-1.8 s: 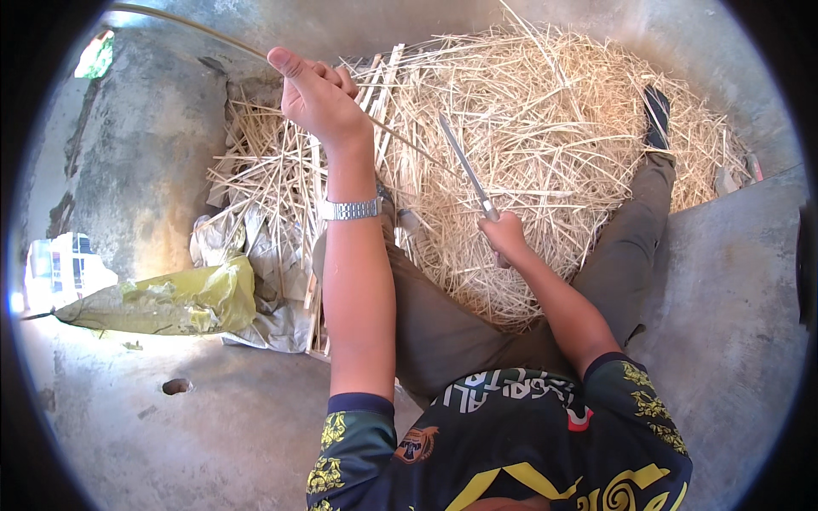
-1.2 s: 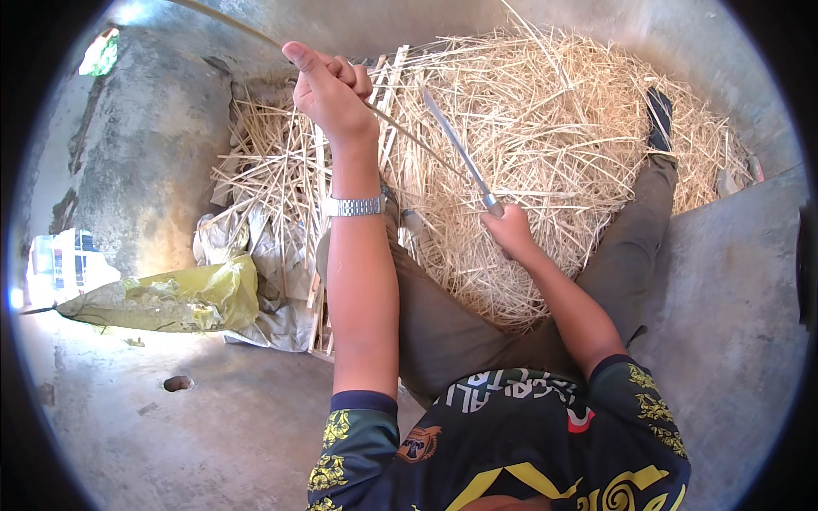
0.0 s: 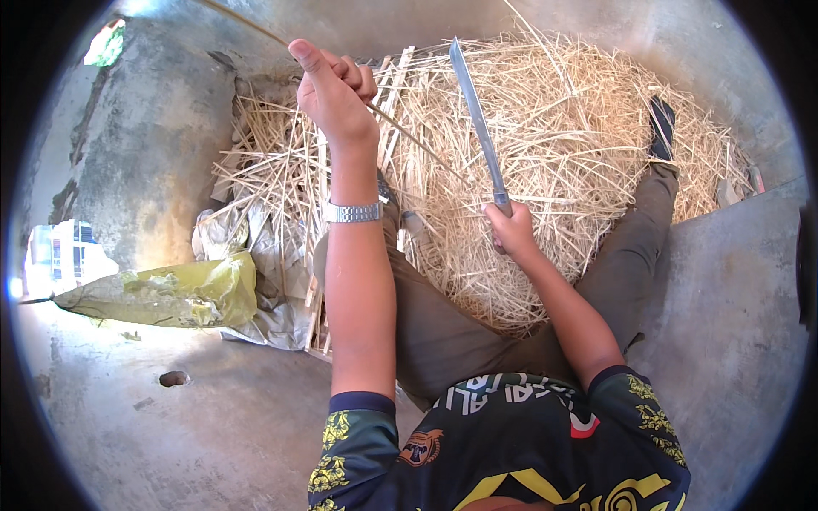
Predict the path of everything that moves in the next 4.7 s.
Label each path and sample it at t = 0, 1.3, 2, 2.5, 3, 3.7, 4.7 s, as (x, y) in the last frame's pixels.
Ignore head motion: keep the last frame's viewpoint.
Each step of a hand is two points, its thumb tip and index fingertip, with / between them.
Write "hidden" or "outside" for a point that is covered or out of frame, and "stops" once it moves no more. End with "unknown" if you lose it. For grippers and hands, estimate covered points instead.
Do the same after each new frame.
long steel knife: (487, 147) (475, 163) (480, 217) (476, 193) (481, 161) (477, 199) (485, 215)
long thin bamboo strip: (330, 74) (331, 90) (333, 75) (342, 80) (360, 82) (363, 89) (338, 76)
left hand: (289, 47)/(329, 87) (277, 56)/(325, 94) (290, 53)/(329, 92) (295, 50)/(348, 71) (302, 43)/(346, 72) (303, 44)/(343, 75) (287, 56)/(335, 86)
right hand: (485, 209)/(494, 221) (486, 223)/(492, 238) (492, 241)/(496, 252) (486, 243)/(492, 253) (483, 227)/(487, 240) (495, 240)/(498, 247) (494, 253)/(500, 256)

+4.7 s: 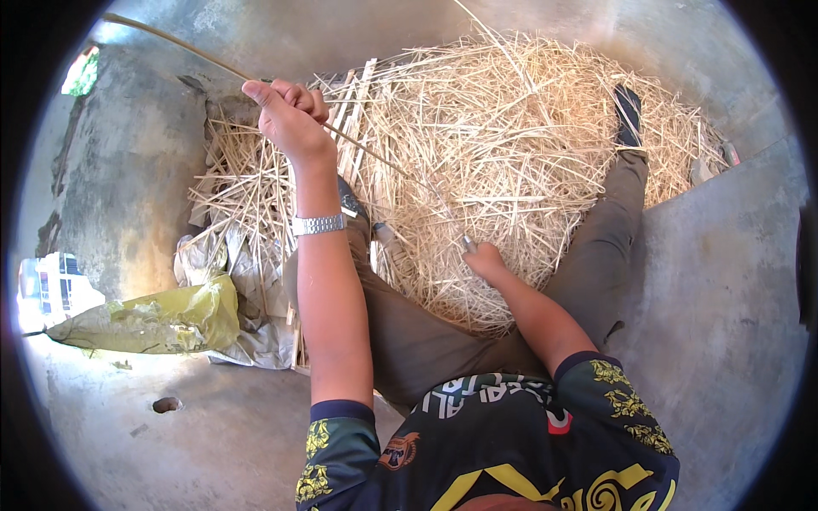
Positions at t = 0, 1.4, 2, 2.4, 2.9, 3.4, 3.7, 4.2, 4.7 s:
long steel knife: (454, 221) (452, 205) (464, 216) (466, 222) (453, 216) (405, 200) (469, 196) (464, 197) (460, 203)
long thin bamboo strip: (288, 102) (291, 97) (296, 102) (308, 111) (265, 134) (197, 232) (153, 299) (159, 226) (185, 182)
left hand: (238, 88)/(287, 112) (240, 86)/(290, 107) (243, 83)/(291, 106) (246, 77)/(297, 99) (149, 125)/(216, 120) (64, 276)/(109, 270) (56, 359)/(98, 352) (71, 307)/(106, 266) (125, 199)/(175, 179)
right hand: (466, 257)/(472, 260) (459, 244)/(465, 252) (475, 250)/(479, 258) (483, 255)/(492, 261) (464, 243)/(472, 248) (455, 239)/(464, 245) (478, 237)/(483, 246) (480, 233)/(488, 244) (477, 243)/(484, 250)

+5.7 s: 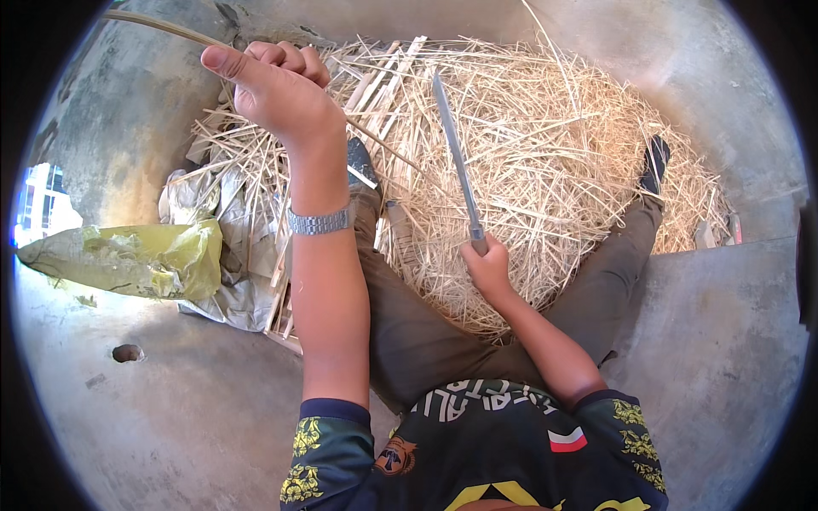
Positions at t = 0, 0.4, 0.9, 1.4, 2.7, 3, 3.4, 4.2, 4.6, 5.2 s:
long steel knife: (460, 169) (497, 193) (462, 189) (483, 196) (466, 213) (446, 195) (462, 225) (453, 182) (490, 201) (499, 182)
long thin bamboo strip: (288, 79) (278, 83) (307, 79) (317, 63) (402, 52) (375, 57) (377, 52) (297, 309) (321, 357) (202, 168)
left hand: (195, 62)/(271, 77) (194, 64)/(265, 79) (225, 45)/(290, 72) (243, 30)/(302, 62) outside/(379, 53) (322, 9)/(368, 55) (323, 3)/(366, 54) unknown
right hand: (464, 246)/(467, 257) (481, 236)/(484, 252) (476, 243)/(483, 255) (486, 243)/(491, 254) (472, 253)/(476, 264) (463, 246)/(468, 255) (467, 254)/(472, 264) (470, 230)/(472, 237) (494, 223)/(494, 231) (496, 215)/(499, 228)

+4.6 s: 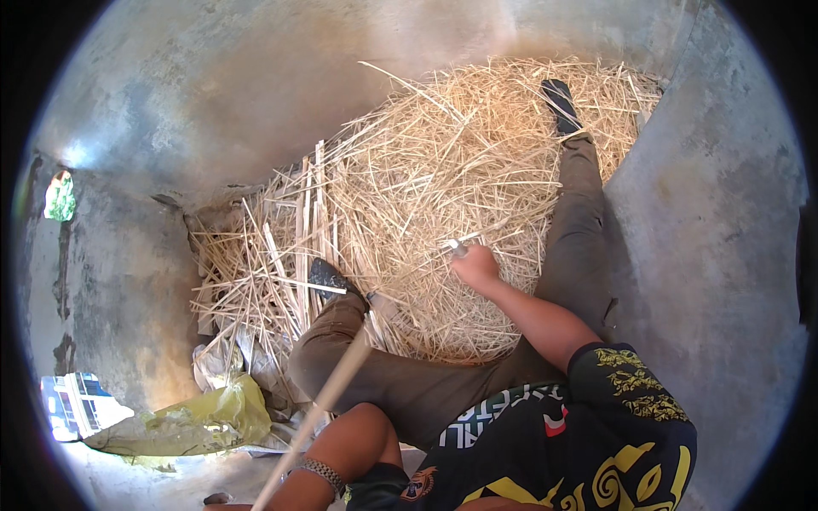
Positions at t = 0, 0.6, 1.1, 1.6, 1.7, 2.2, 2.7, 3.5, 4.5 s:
long steel knife: (441, 245) (439, 225) (407, 284) (395, 285) (407, 290) (395, 289) (390, 296) (395, 231) (459, 238)
long thin bamboo strip: (307, 428) (198, 347) (219, 236) (221, 251) (223, 253) (205, 284) (198, 322) (230, 395) hidden
left hand: outside (119, 416)/(157, 391) (171, 247)/(229, 254) (184, 253)/(234, 260) (185, 257)/(236, 266) (148, 293)/(204, 295) (142, 356)/(198, 340) outside/(214, 470) (373, 176)/(352, 150)
right hand: (455, 261)/(460, 267) (452, 253)/(463, 261) (431, 312)/(442, 321) (424, 322)/(433, 331) (427, 322)/(438, 331) (428, 320)/(438, 323) (419, 317)/(427, 316) (431, 277)/(439, 282) (457, 252)/(465, 259)

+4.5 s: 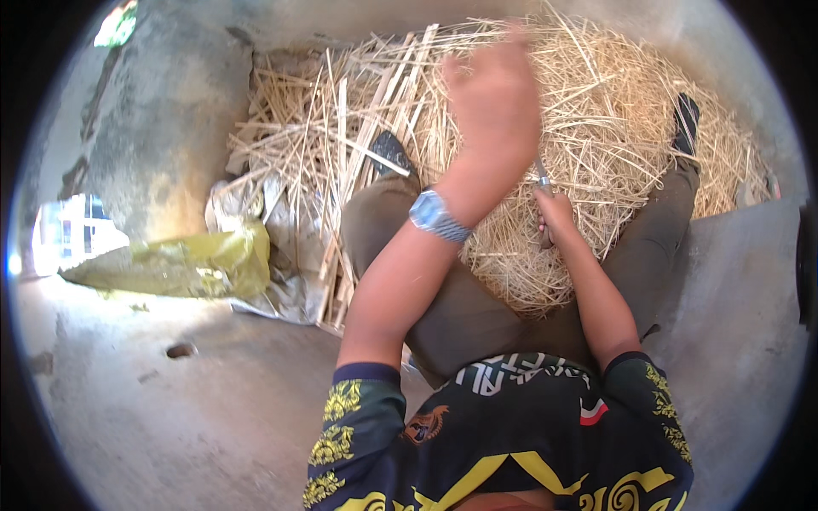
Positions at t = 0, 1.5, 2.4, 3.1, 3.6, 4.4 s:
long steel knife: (542, 179) (546, 237) (502, 143) (496, 127) (497, 121) (479, 129)
long thin bamboo strip: hidden hidden (416, 58) (434, 62) (382, 34) (369, 63)
left hand: (519, 72)/(512, 35) (576, 119)/(587, 98) (367, 28)/(417, 81) (404, 22)/(431, 83) (317, 32)/(407, 49) (276, 50)/(369, 70)
right hand: (534, 190)/(537, 202) (534, 190)/(538, 198) (518, 205)/(524, 219) (510, 202)/(513, 212) (507, 198)/(512, 215) (504, 215)/(509, 225)

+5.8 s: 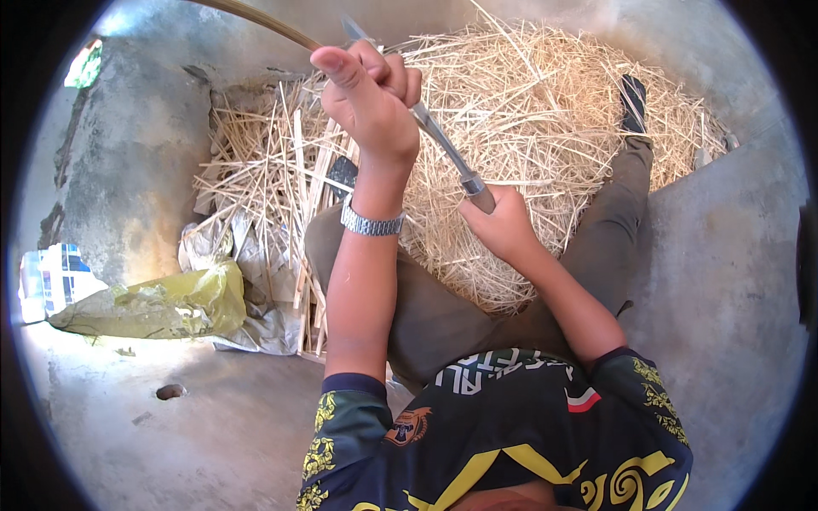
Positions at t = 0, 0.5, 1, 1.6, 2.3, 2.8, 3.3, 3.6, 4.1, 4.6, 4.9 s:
long steel knife: (433, 130) (441, 141) (448, 139) (458, 155) (467, 168) (463, 164) (466, 169) (454, 134) (448, 127) (435, 139) (491, 174)
long thin bamboo strip: (351, 66) (354, 70) (368, 71) (385, 78) (362, 80) (346, 65) (379, 50) (400, 66) (388, 90) (317, 73) (325, 67)
left hand: (300, 61)/(366, 89) (294, 58)/(351, 86) (282, 63)/(357, 85) (306, 37)/(365, 78) (292, 48)/(345, 82) (273, 44)/(350, 60) (354, 14)/(382, 21) (366, 7)/(395, 9) (337, 14)/(364, 12) (297, 53)/(325, 44) (315, 38)/(338, 34)
right hand: (468, 206)/(478, 220) (467, 212)/(477, 226) (469, 209)/(478, 222) (476, 211)/(486, 225) (476, 216)/(488, 226) (471, 216)/(478, 225) (470, 219)/(475, 231) (463, 209)/(471, 219) (459, 212)/(470, 223) (463, 216)/(471, 227) (489, 210)/(495, 212)

